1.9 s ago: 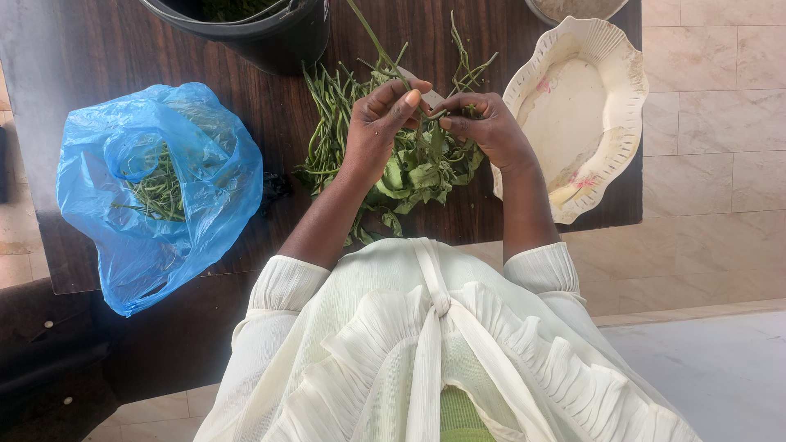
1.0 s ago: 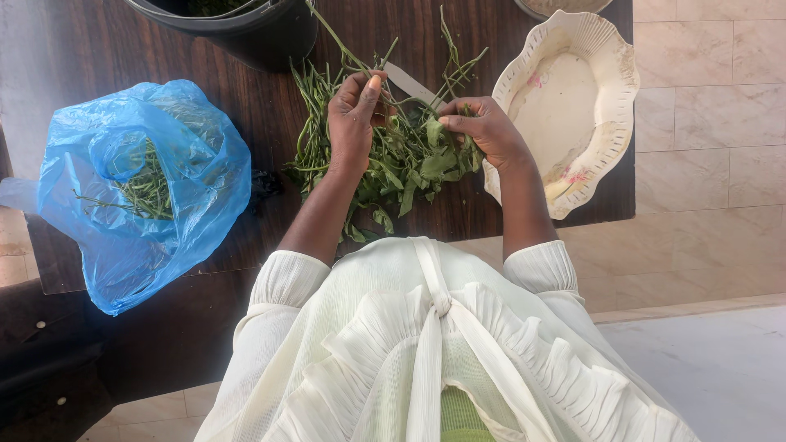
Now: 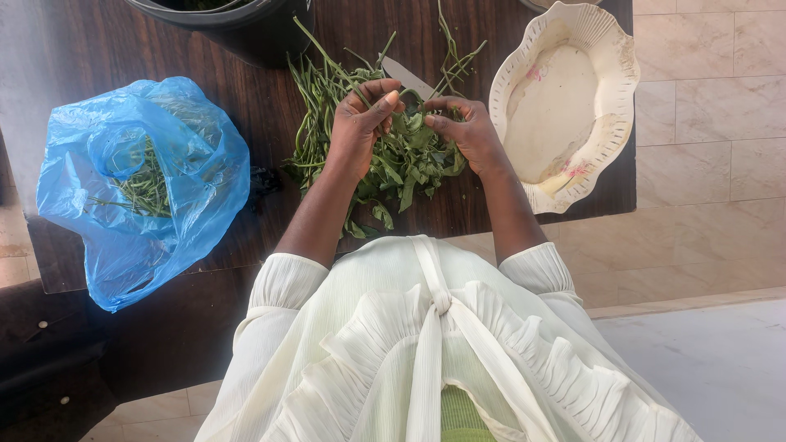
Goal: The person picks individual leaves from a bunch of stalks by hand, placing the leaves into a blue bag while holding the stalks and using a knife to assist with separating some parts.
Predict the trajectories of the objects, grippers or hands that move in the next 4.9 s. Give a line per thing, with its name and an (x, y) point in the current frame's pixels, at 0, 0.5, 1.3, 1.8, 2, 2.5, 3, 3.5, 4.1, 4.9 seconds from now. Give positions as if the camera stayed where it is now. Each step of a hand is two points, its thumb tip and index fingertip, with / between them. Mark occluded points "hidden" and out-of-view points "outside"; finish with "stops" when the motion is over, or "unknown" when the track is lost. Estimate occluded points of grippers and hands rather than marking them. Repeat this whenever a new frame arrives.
handful of green leaves: (432, 129) (432, 127) (484, 129) (488, 120) (474, 123) (465, 127) (466, 125) (476, 127) (444, 152) (507, 111)
long green leafy stalk: (354, 86) (353, 86) (391, 115) (393, 91) (393, 89) (389, 80) (371, 88) (358, 91) (371, 78) (448, 57)
left hand: (395, 96)/(393, 86) (397, 99)/(394, 88) (415, 143)/(414, 135) (435, 135)/(432, 128) (434, 133)/(433, 121) (440, 133)/(430, 121) (434, 132)/(418, 105) (391, 95)/(394, 84) (407, 93)/(395, 56) (410, 103)/(407, 89)
right hand: (428, 122)/(425, 109) (431, 123)/(428, 127) (506, 96)/(495, 105) (494, 84)/(481, 90) (485, 85)/(475, 89) (462, 96)/(452, 94) (468, 88)/(458, 87) (490, 90)/(493, 92) (422, 115)/(414, 107) (533, 71)/(520, 77)

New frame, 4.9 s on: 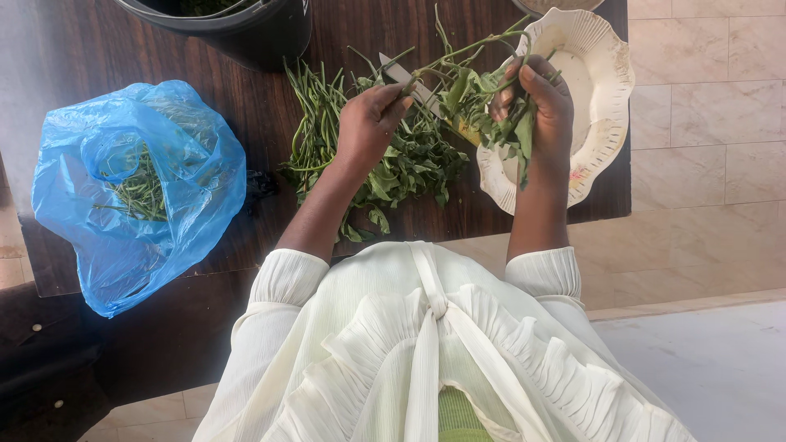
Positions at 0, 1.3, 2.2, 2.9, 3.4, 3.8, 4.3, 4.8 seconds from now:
handful of green leaves: (504, 113) (465, 146) (476, 134) (474, 136) (466, 136) (469, 141) (467, 148) (465, 150)
long green leafy stalk: (445, 59) (413, 104) (400, 94) hidden hidden hidden hidden hidden
left hand: (408, 104)/(404, 91) (397, 84)/(401, 88) (377, 81)/(392, 87) (447, 130)/(439, 134) (435, 129)/(439, 112) (437, 154)/(445, 116) (438, 142)/(438, 140) (439, 141)/(438, 140)
right hand: (529, 73)/(516, 79) (437, 124)/(427, 111) (488, 93)/(479, 109) (485, 94)/(469, 101) (478, 102)/(465, 106) (482, 101)/(471, 112) (471, 110)/(464, 122) (472, 113)/(464, 124)

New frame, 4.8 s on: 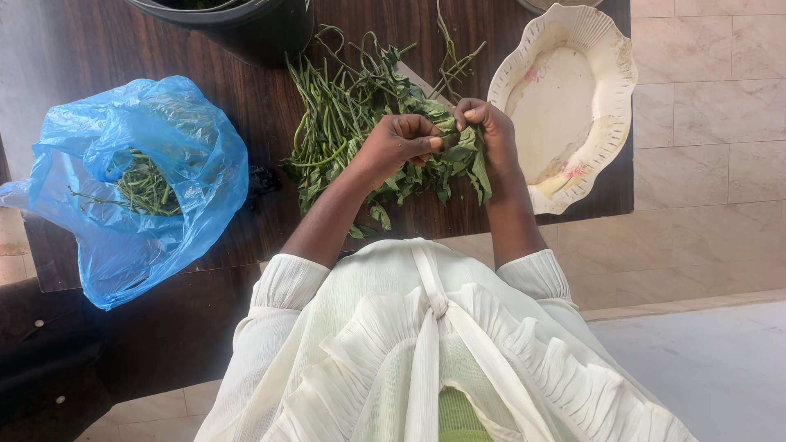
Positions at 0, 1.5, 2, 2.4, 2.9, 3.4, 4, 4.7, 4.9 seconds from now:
handful of green leaves: (465, 150) (475, 147) (476, 150) (483, 143) (486, 148) (428, 180) (294, 215) (293, 230) (319, 221)
left hand: (440, 141)/(439, 141) (404, 132)/(414, 128) (411, 142)/(414, 120) (432, 137)/(430, 118) (433, 153)/(429, 133) (370, 180)/(366, 157) (171, 226)/(160, 216) (267, 195)/(273, 178) (303, 183)/(303, 171)
right hand: (473, 113)/(465, 125) (498, 106)/(488, 120) (488, 121)/(482, 119) (505, 108)/(496, 116) (494, 89)/(484, 96) (417, 122)/(406, 125) (247, 172)/(248, 187) (261, 213)/(251, 156) (295, 203)/(279, 140)

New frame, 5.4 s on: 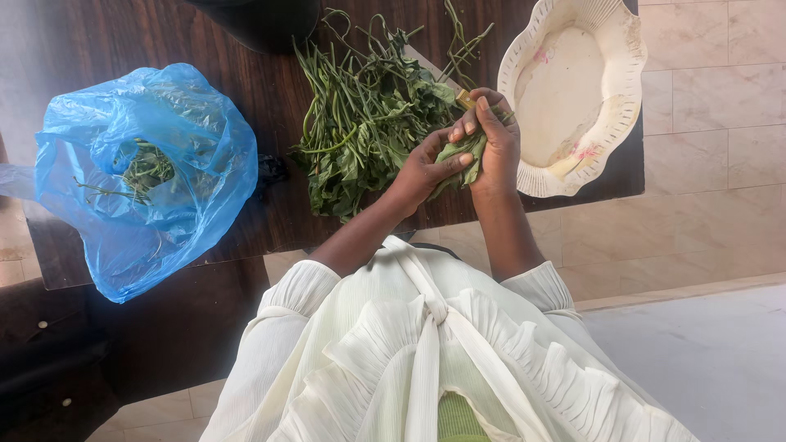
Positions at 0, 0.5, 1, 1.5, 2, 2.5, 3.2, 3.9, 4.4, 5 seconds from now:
handful of green leaves: (464, 155) (499, 157) (443, 106) (428, 141) (459, 105) (427, 118) (471, 140) (450, 147) (465, 140) (469, 136)
curly green leafy stalk: hidden hidden hidden hidden (402, 68) (395, 85) (404, 75) (413, 79) (423, 79) (421, 79)
left hand: (466, 156)/(463, 130) (461, 145)/(456, 130) (406, 100)/(402, 87) (391, 72)/(385, 70) (419, 110)/(414, 102) (398, 106)/(401, 105) (413, 93)/(419, 97) (428, 101)/(424, 109) (431, 104)/(427, 110) (443, 121)/(436, 109)
right hand: (480, 99)/(475, 93) (516, 103)/(508, 101) (433, 101)/(449, 78) (427, 139)/(427, 127) (442, 97)/(443, 89) (410, 104)/(414, 98) (453, 123)/(448, 112) (429, 134)/(426, 130) (465, 106)/(459, 110) (480, 96)/(471, 106)

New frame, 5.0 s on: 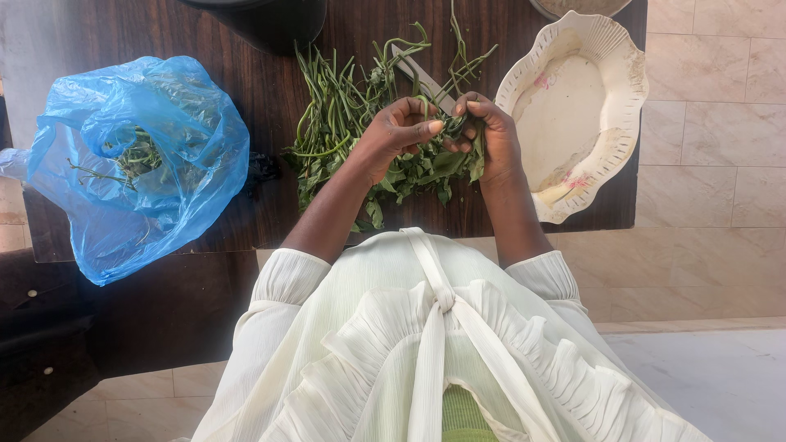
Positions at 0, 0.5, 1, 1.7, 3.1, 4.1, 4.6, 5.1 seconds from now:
handful of green leaves: (464, 142) (482, 137) (478, 138) (483, 136) (466, 139) (462, 140) (454, 139) (451, 141)
curly green leafy stalk: (415, 83) (410, 84) (418, 84) (416, 78) (397, 73) (440, 79) (442, 83) (429, 81)
left hand: (437, 126)/(430, 114) (427, 122)/(424, 107) (437, 123)/(430, 126) (423, 106)/(427, 116) (401, 93)/(416, 90) (417, 108)/(422, 113) (414, 103)/(414, 102) (429, 120)/(430, 112)
right hand: (475, 102)/(466, 111) (501, 88)/(491, 94) (484, 96)/(474, 100) (492, 90)/(482, 92) (443, 104)/(439, 101) (465, 104)/(457, 98) (460, 112)/(456, 106) (460, 95)/(452, 105)

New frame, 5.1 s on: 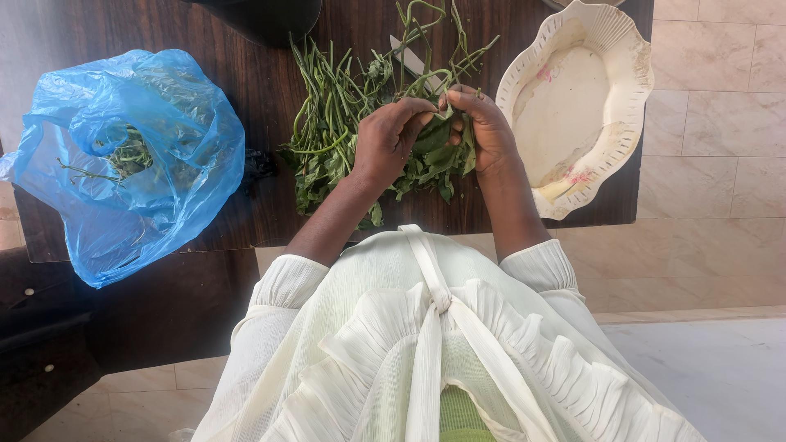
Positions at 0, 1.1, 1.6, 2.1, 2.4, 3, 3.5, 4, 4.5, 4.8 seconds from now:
handful of green leaves: (450, 138) (477, 131) (475, 135) (433, 134) (457, 131) (458, 135) (461, 129) (475, 112) (477, 127) (467, 135)
curly green leafy stalk: (427, 76) (377, 67) (379, 68) (379, 68) (387, 61) (390, 77) (391, 84) (388, 85) (385, 73) (385, 73)
left hand: (427, 116)/(428, 108) (386, 89)/(375, 78) (380, 100)/(365, 87) (361, 100)/(352, 89) (363, 92)/(367, 93) (388, 89)/(389, 90) (395, 97)/(397, 97) (391, 101)/(391, 107) (434, 126)/(422, 96) (427, 154)/(422, 110)
right hand: (459, 91)/(450, 101) (493, 102)/(497, 100) (482, 99)/(476, 89) (410, 117)/(413, 115) (437, 102)/(432, 98) (438, 120)/(435, 118) (449, 104)/(444, 109) (503, 76)/(497, 79) (509, 81)/(500, 97) (498, 89)/(489, 104)

